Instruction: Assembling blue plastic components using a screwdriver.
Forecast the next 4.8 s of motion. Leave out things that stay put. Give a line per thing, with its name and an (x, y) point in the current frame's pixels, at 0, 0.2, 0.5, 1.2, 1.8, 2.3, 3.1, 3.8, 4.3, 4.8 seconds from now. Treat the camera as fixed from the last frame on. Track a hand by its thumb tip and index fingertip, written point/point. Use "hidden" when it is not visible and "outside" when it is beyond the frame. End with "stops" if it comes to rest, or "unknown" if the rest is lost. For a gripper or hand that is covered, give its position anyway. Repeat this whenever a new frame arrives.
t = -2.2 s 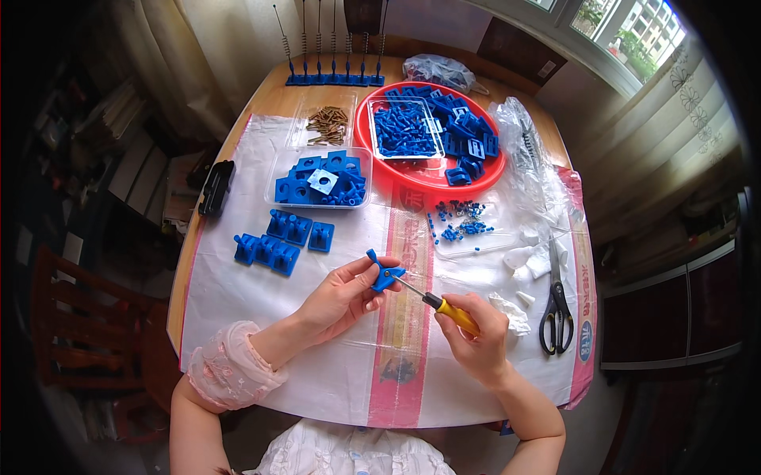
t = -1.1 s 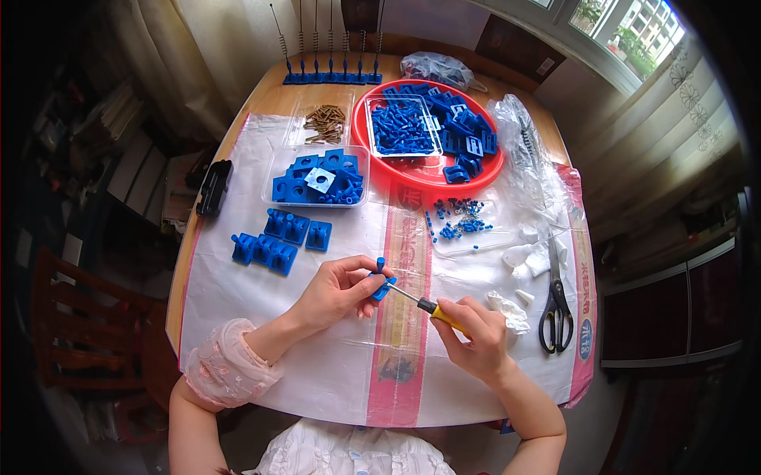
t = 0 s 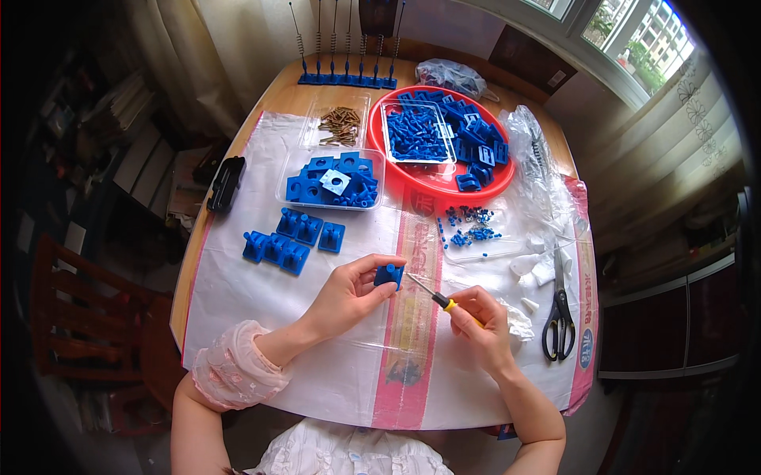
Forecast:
yellow and black screwdriver: (446, 303) (461, 297) (452, 323) (459, 315) (458, 320) (451, 327) (440, 340) (453, 322) (451, 326) (448, 326)
blue square base with swivel post: (388, 277) (393, 283) (412, 317) (417, 319) (417, 322) (415, 331) (409, 326) (332, 277) (336, 277) (323, 266)
left hand: (396, 288)/(406, 263) (397, 299)/(405, 270) (415, 331)/(421, 301) (419, 341)/(421, 303) (418, 344)/(421, 307) (418, 352)/(432, 316) (411, 339)/(426, 320) (332, 293)/(342, 270) (332, 279)/(334, 268) (318, 266)/(318, 254)
right hand: (453, 308)/(449, 302) (460, 306)/(456, 282) (429, 330)/(434, 311) (436, 325)/(437, 316) (434, 326)/(439, 316) (431, 334)/(437, 324) (422, 340)/(426, 321) (438, 325)/(441, 304) (436, 328)/(436, 309) (434, 329)/(434, 313)

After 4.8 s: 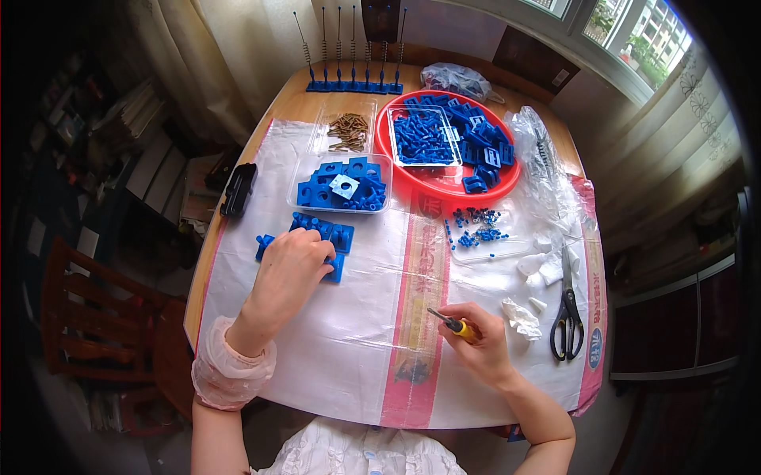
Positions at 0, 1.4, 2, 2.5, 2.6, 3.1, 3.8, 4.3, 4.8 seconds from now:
blue square base with swivel post: (334, 268) (333, 268) (334, 268) (338, 267) (340, 268) (356, 270) (358, 270) stops
blue square base with swivel post: (264, 247) (271, 252) (273, 248) (276, 251) (277, 251) (291, 254) stops
blue square base with swivel post: (290, 251) (290, 251) (293, 253) (296, 255) (297, 256) (312, 258) stops
blue square base with swivel post: (307, 260) (307, 260) (313, 260) (316, 261) (319, 261) (335, 266) (337, 267) (337, 261) (338, 260)
left hand: (329, 268)/(329, 256) (278, 276)/(283, 242) (281, 271)/(282, 241) (285, 272)/(283, 240) (288, 272)/(284, 235) (303, 277)/(292, 229) (320, 299)/(296, 298) (337, 286)/(317, 288) (362, 289)/(340, 295)

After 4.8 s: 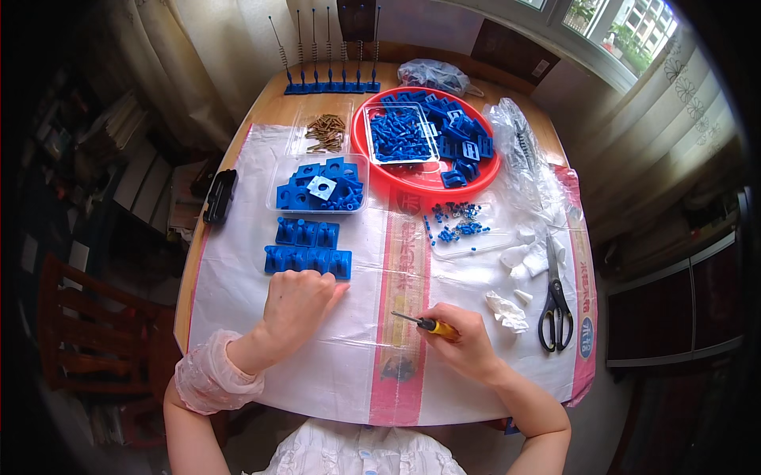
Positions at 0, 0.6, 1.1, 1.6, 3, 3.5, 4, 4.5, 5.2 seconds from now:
yellow and black screwdriver: (429, 324) (466, 292) (457, 291) (455, 292) (455, 292) (456, 293) (454, 295) (457, 293) (474, 289)
bunch of tiny blue caps: hidden hidden (434, 234) hidden (396, 284) (391, 282) (396, 279) (421, 281) (420, 282)
left hand: (345, 289)/(323, 296) (435, 242)/(435, 212) (433, 239)/(432, 227) (428, 235)/(430, 226) (395, 291)/(398, 278) (386, 290)/(392, 270) (398, 288)/(400, 271) (417, 286)/(421, 274) (437, 235)/(438, 228)
right hand: (423, 330)/(422, 318) (447, 300)/(447, 293) (441, 303)/(440, 295) (440, 303)/(439, 295) (441, 304)/(440, 296) (440, 304)/(440, 296) (441, 305)/(439, 298) (443, 305)/(441, 298) (454, 296)/(455, 289)

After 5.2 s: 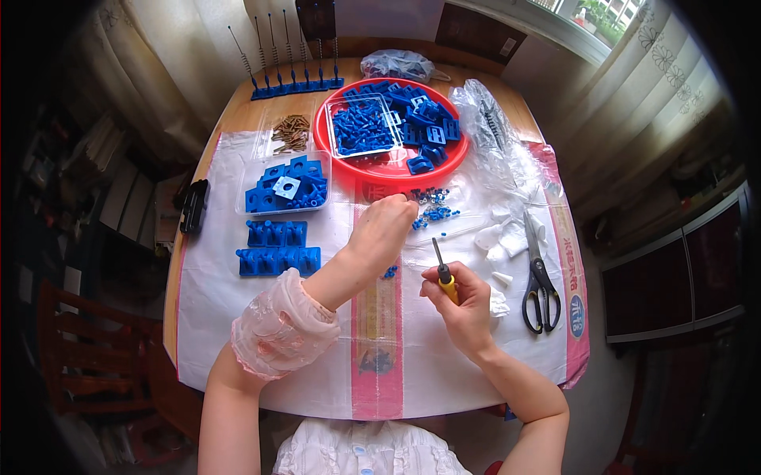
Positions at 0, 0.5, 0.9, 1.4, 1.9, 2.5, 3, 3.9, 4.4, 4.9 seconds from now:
left hand: (406, 224)/(407, 217) (406, 222)/(405, 215) (407, 224)/(404, 218) (384, 269)/(382, 265) (376, 269)/(374, 264) (385, 275)/(386, 260) (385, 277)/(391, 263) (382, 274)/(391, 263) (398, 276)/(398, 266) (389, 265)/(391, 252)

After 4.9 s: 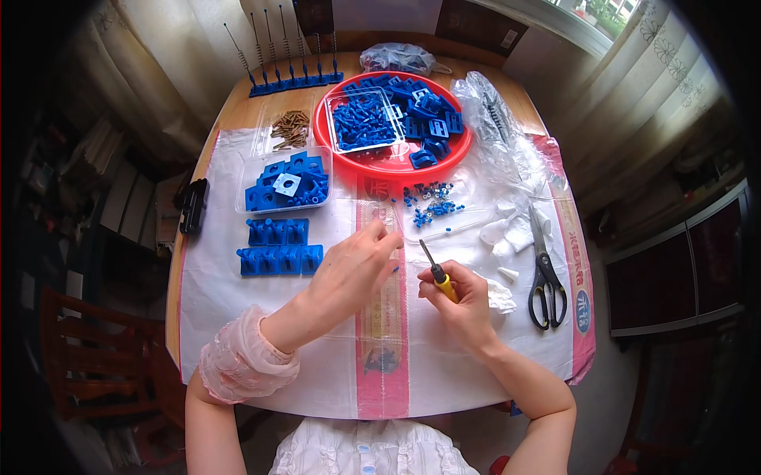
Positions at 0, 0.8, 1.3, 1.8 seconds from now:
left hand: (393, 262)/(394, 249) (122, 249)/(128, 231) unknown

